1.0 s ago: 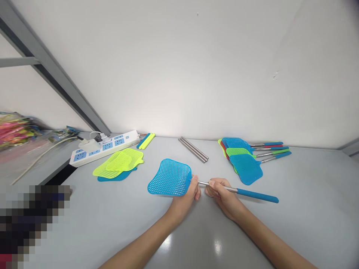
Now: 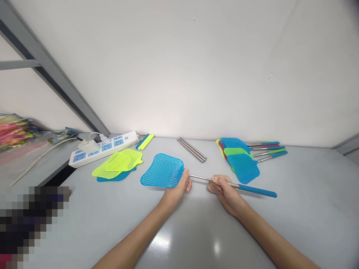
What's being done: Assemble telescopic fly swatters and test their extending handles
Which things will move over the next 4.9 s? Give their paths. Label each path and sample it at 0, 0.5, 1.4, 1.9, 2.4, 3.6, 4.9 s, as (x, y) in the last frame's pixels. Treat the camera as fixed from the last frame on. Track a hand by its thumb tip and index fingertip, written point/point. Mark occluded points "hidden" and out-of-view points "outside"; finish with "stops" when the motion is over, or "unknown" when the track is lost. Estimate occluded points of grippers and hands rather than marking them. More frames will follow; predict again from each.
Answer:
blue telescopic fly swatter: (203, 179) (203, 176) (203, 173) (201, 175) (182, 189) (182, 191) (172, 192)
left hand: (189, 170)/(185, 187) (187, 170)/(182, 185) (183, 165)/(179, 179) (188, 167)/(185, 179) (207, 185)/(205, 202) (198, 180)/(194, 196) (209, 188)/(211, 200)
right hand: (212, 179)/(222, 190) (214, 177)/(224, 189) (217, 174)/(225, 186) (216, 175)/(210, 186) (210, 179)/(206, 202) (210, 175)/(222, 188) (208, 178)/(213, 196)

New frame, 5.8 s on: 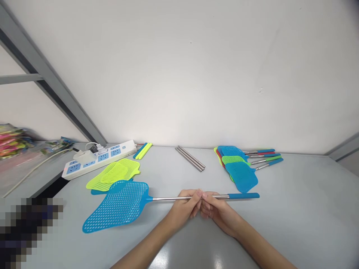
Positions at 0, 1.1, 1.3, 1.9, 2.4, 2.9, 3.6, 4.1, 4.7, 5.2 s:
blue telescopic fly swatter: (174, 198) (175, 195) (175, 194) (175, 189) (179, 186) (174, 196) (169, 198) stops
left hand: (202, 190)/(200, 213) (198, 185)/(196, 207) (197, 184)/(193, 204) (192, 181)/(187, 199) (191, 180)/(187, 196) (203, 189)/(197, 207) stops
right hand: (205, 194)/(212, 209) (207, 188)/(216, 202) (209, 187)/(218, 200) (213, 183)/(222, 196) (215, 183)/(223, 198) (210, 191)/(217, 207) (207, 193)/(215, 208) stops

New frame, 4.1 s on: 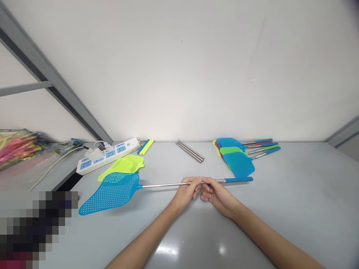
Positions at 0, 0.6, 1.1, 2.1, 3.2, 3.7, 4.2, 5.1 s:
blue telescopic fly swatter: (170, 185) (170, 186) (170, 185) (169, 181) (168, 172) (170, 168) (156, 189) (154, 181)
left hand: (201, 178)/(196, 192) (201, 176)/(198, 193) (201, 177)/(198, 193) (199, 176)/(188, 188) (182, 166)/(170, 178) (178, 162)/(167, 176) (199, 177)/(196, 196) (196, 177)/(186, 191)
right hand: (205, 178)/(211, 190) (204, 178)/(212, 190) (205, 179)/(211, 192) (203, 177)/(211, 190) (216, 167)/(225, 179) (214, 168)/(222, 181) (204, 181)/(209, 196) (204, 178)/(214, 191)

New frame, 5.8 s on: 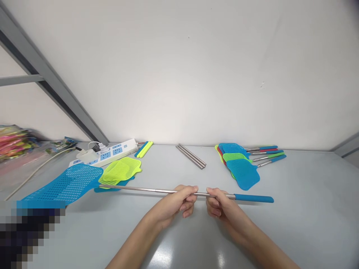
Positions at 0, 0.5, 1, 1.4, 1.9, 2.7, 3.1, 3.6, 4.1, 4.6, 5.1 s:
blue telescopic fly swatter: (154, 191) (158, 192) (153, 217) (151, 201) (150, 196) (150, 189) (151, 186) (150, 182) (149, 191) (156, 206) (153, 197)
left hand: (197, 187)/(185, 203) (198, 187)/(185, 202) (215, 202)/(207, 210) (209, 192)/(196, 211) (201, 187)/(188, 204) (193, 182)/(180, 196) (190, 180)/(176, 193) (186, 177)/(171, 190) (190, 181)/(180, 195) (204, 191)/(200, 214) (201, 188)/(188, 206)
right hand: (209, 189)/(220, 206) (212, 188)/(225, 205) (211, 190)/(218, 212) (213, 191)/(225, 214) (218, 185)/(229, 204) (221, 183)/(233, 198) (223, 179)/(235, 195) (226, 176)/(237, 191) (225, 176)/(227, 195) (212, 189)/(220, 211) (216, 188)/(229, 204)

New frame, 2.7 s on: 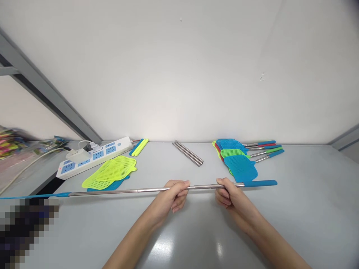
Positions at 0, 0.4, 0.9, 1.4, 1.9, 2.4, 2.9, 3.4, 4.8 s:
blue telescopic fly swatter: (144, 191) (144, 187) (143, 183) (142, 192) (150, 208) (146, 198) (144, 189) (144, 182) (147, 182)
left hand: (189, 181)/(176, 197) (186, 179)/(172, 194) (182, 176)/(166, 190) (186, 180)/(176, 195) (201, 190)/(197, 214) (197, 187)/(184, 206) (184, 181)/(170, 198) (174, 175)/(161, 192) (193, 180)/(185, 201)
right hand: (218, 181)/(230, 196) (220, 177)/(232, 193) (223, 174)/(235, 189) (223, 174)/(224, 193) (209, 188)/(217, 210) (213, 187)/(226, 203) (218, 181)/(231, 195) (221, 177)/(232, 193) (219, 177)/(222, 197)

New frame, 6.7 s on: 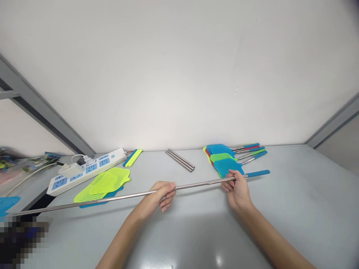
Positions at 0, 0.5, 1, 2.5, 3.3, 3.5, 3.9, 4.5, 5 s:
blue telescopic fly swatter: (144, 194) (144, 192) (146, 193) (151, 186) (158, 194) (161, 188) (178, 178) (191, 180) (196, 179)
left hand: (176, 182)/(166, 198) (174, 182)/(161, 196) (171, 183)/(158, 197) (166, 176)/(165, 193) (178, 184)/(182, 189) (170, 178)/(177, 180) (150, 171)/(160, 175) (157, 174)/(168, 180) (165, 176)/(174, 184)
right hand: (230, 170)/(235, 179) (232, 169)/(238, 178) (237, 166)/(243, 177) (243, 165)/(244, 176) (209, 182)/(205, 182) (217, 173)/(211, 174) (233, 164)/(228, 167) (220, 171)/(214, 173) (217, 174)/(211, 174)

